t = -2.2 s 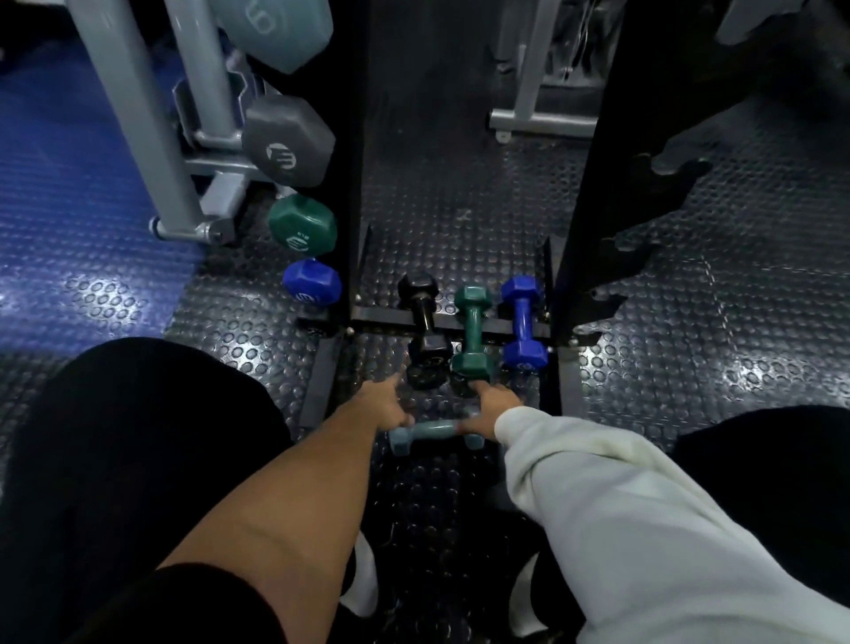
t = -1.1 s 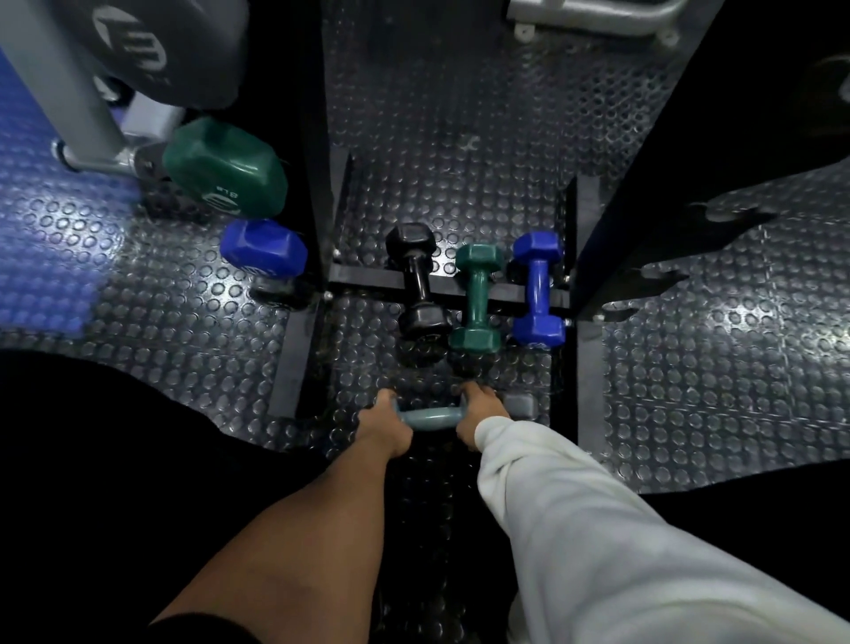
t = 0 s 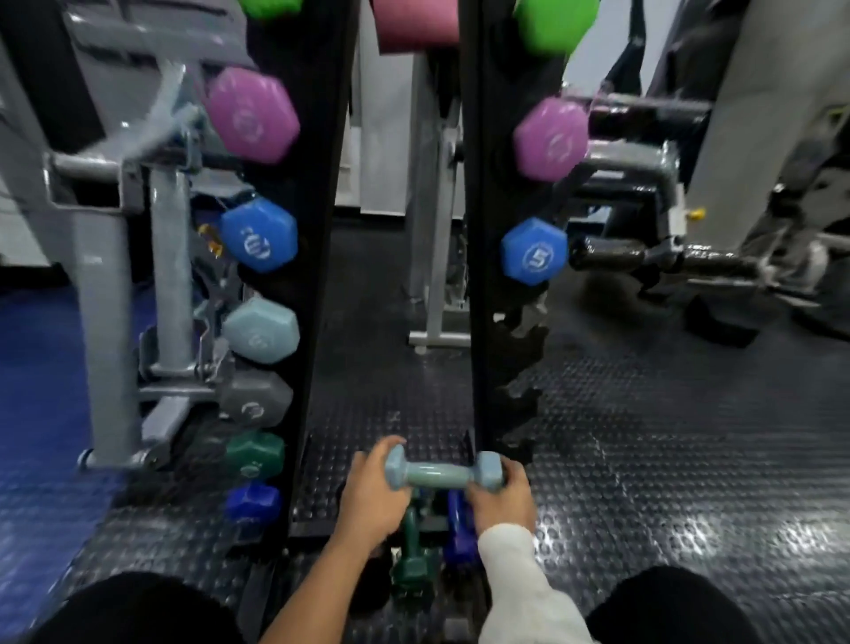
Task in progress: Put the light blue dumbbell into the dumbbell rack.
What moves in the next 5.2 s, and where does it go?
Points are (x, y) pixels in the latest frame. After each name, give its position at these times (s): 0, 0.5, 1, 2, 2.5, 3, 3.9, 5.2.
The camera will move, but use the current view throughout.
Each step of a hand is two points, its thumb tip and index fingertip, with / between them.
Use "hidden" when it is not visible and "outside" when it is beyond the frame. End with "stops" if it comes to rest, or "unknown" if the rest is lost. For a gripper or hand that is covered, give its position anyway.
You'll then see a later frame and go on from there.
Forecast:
light blue dumbbell: (442, 473) (538, 328) (537, 325) (537, 318) (531, 317) (533, 327) (518, 322) (517, 326)
left hand: (399, 492)/(409, 442) (507, 354)/(487, 304) (528, 367)/(494, 318) (545, 353)/(527, 298) (539, 347)/(521, 294) (522, 345)/(520, 303) (515, 301)/(489, 270) (490, 314)/(474, 289)
right hand: (467, 486)/(486, 463) (574, 324)/(597, 296) (569, 302)/(590, 283) (550, 275)/(554, 259) unknown

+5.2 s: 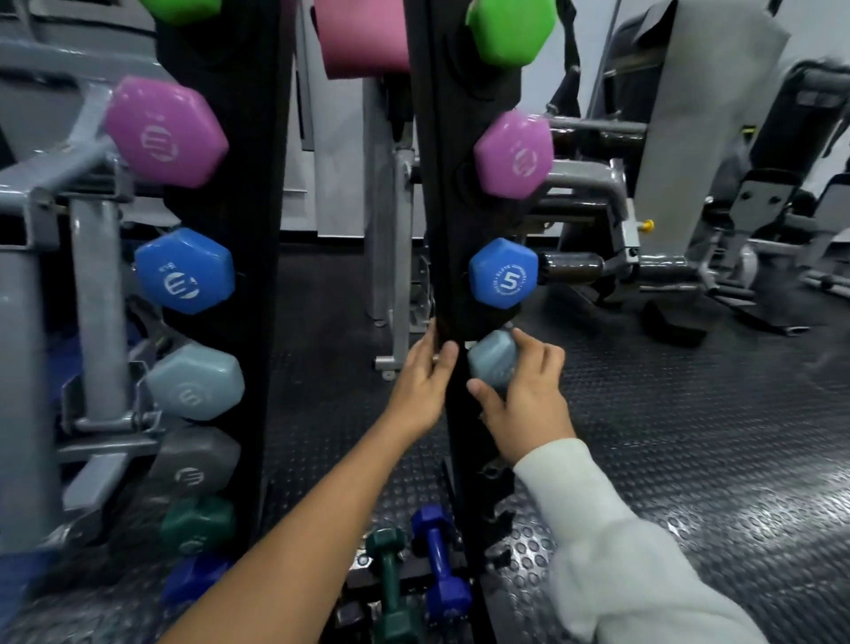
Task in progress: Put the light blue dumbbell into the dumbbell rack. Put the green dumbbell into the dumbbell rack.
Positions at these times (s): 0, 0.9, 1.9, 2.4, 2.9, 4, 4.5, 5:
dark green dumbbell: (390, 586) (390, 586) (390, 586) (390, 586) (390, 586) (390, 586) (390, 586) (385, 555)
left hand: (462, 346)/(443, 318) (471, 402)/(446, 346) (464, 393)/(446, 335) (444, 402)/(431, 347) (388, 481)/(379, 429) (358, 589)/(349, 555) (372, 575)/(362, 551) (384, 561)/(369, 529)
right hand: (472, 383)/(513, 332) (478, 395)/(498, 334) (485, 377)/(508, 327) (493, 405)/(539, 344) (458, 467)/(487, 434) (386, 615)/(408, 580) (382, 618)/(406, 601) (376, 618)/(411, 599)

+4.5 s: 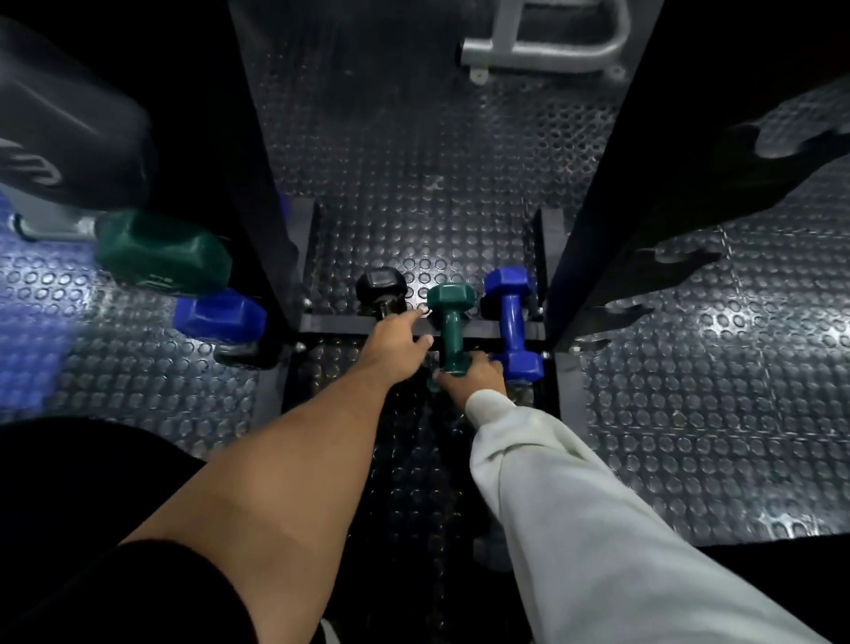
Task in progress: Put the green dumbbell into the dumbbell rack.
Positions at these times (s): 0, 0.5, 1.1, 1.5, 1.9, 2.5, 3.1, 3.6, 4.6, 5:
dark green dumbbell: (452, 335) (452, 335) (452, 343) (465, 360) (447, 396) (407, 520) (397, 476) (419, 498) stops
gray dumbbell: (489, 544) (489, 544) (489, 544) (489, 544) (489, 544) (489, 544) (489, 544) (511, 524) (535, 518) (598, 499)
left hand: (429, 334)/(420, 305) (445, 321)/(431, 282) (449, 321)/(466, 284) (466, 352)/(476, 304) (443, 391)/(422, 328) (377, 488)/(352, 430) (363, 459)/(348, 418) (480, 435)/(467, 398) (510, 466)/(510, 434) (559, 416)/(548, 374)
right hand: (437, 375)/(466, 361) (430, 369)/(470, 356) (434, 378)/(457, 362) (435, 407)/(465, 380) (461, 420)/(461, 389) (457, 510)/(456, 454) (446, 479)/(448, 448) (486, 497)/(504, 475) (480, 552)/(512, 527) (533, 514)/(554, 488)

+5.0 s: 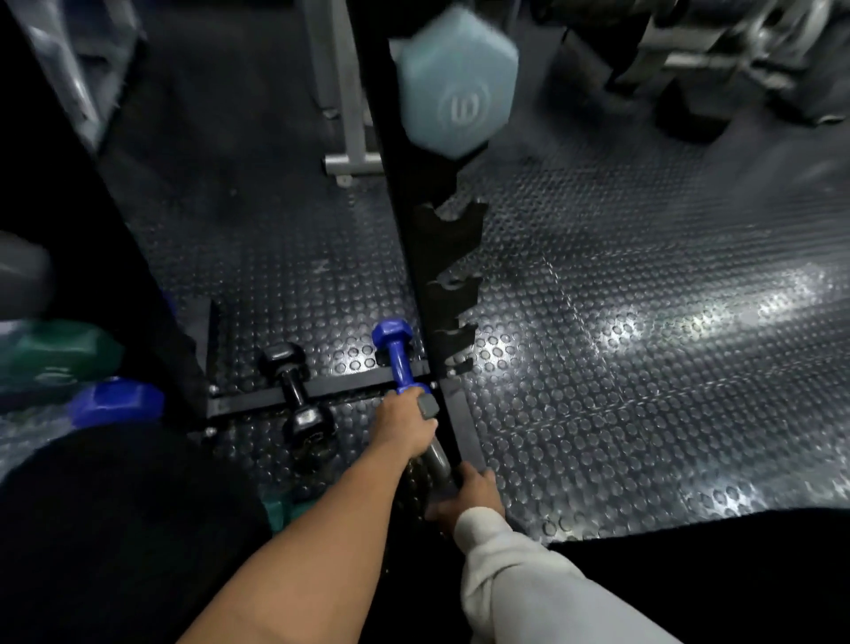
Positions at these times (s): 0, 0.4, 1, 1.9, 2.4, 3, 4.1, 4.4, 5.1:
gray dumbbell: (436, 458) (434, 374) (469, 190) (471, 186) (482, 185) (481, 195) (461, 216) (456, 211) (449, 202)
left hand: (435, 422)/(423, 393) (417, 345)/(403, 308) (442, 212)/(387, 216) (498, 200)/(432, 198) (502, 210)/(443, 187) (485, 200)/(448, 188) (415, 258)/(373, 248) (368, 126)/(370, 146) (369, 101)/(405, 122)
right hand: (429, 509)/(445, 485) (464, 425)/(466, 377) (523, 186)/(534, 95) (489, 137)/(500, 76) (502, 146)/(506, 91) (471, 134)/(471, 81) (499, 128)/(494, 123) (471, 197)/(503, 195) (408, 220)/(502, 183)

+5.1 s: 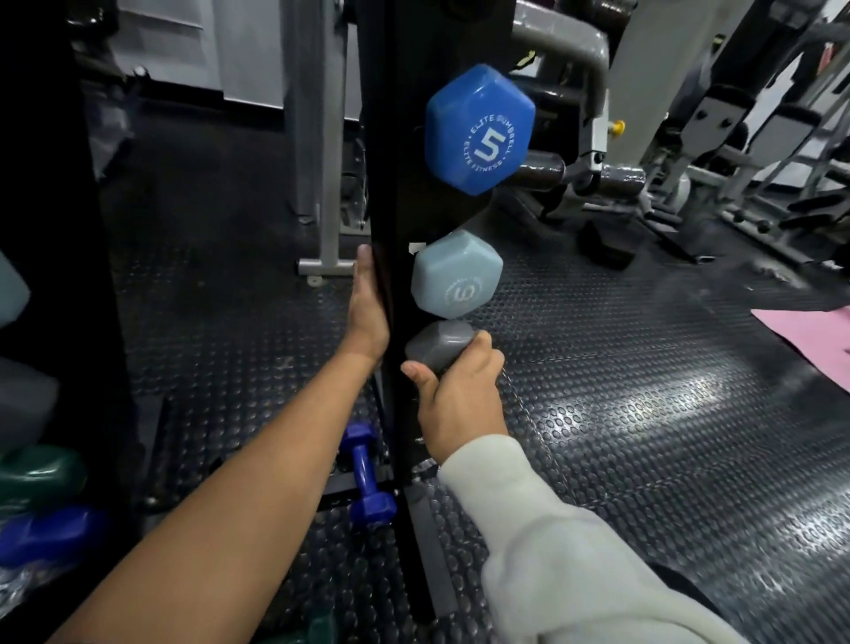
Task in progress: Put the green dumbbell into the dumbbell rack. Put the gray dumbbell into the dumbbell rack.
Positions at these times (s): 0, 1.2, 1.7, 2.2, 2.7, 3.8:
dark green dumbbell: (303, 632) (303, 632) (303, 632) (303, 632) (303, 632) outside
left hand: (370, 252)/(394, 263) (399, 329)/(383, 259) (399, 325)/(381, 257) (352, 361)/(342, 297) (261, 476)/(241, 419) outside/(213, 605)
right hand: (407, 361)/(482, 332) (450, 329)/(507, 280) (427, 294)/(459, 238) (443, 368)/(520, 305) (330, 517)/(384, 449) (286, 642)/(328, 584)

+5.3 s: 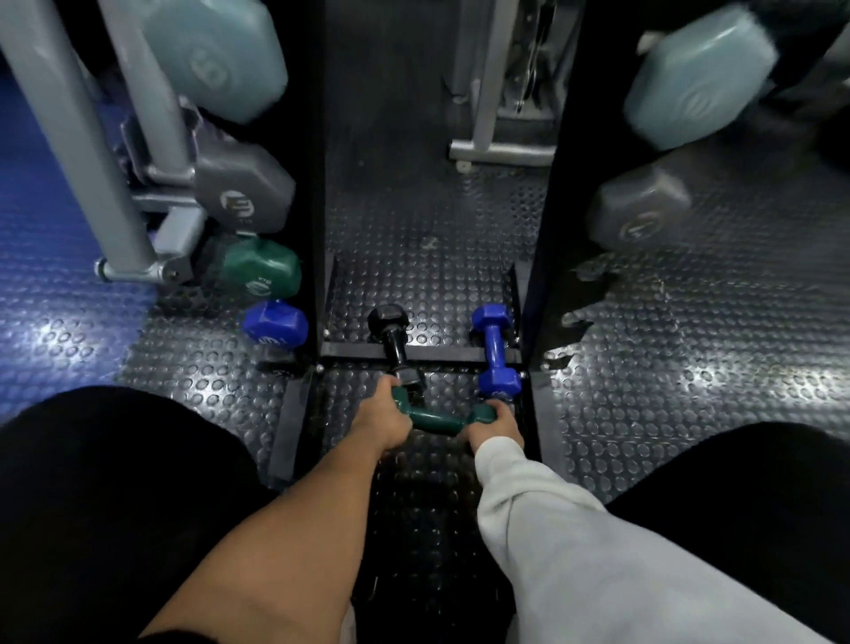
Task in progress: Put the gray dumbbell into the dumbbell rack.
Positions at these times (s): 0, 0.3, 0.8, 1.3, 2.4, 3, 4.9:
dark green dumbbell: (440, 420) (501, 381) (624, 305) (613, 275) (643, 256) (661, 240) (638, 261)
left hand: (399, 426)/(404, 387) (447, 382)/(451, 333) (558, 318)/(527, 260) (570, 315)/(527, 277) (584, 263)/(586, 285) (616, 258)/(587, 275) (600, 285)/(583, 296)
right hand: (463, 436)/(480, 405) (527, 387)/(546, 363) (642, 305)/(672, 293) (636, 280)/(655, 249) (654, 239)/(662, 210) (648, 207)/(659, 192) (616, 202)/(615, 201)

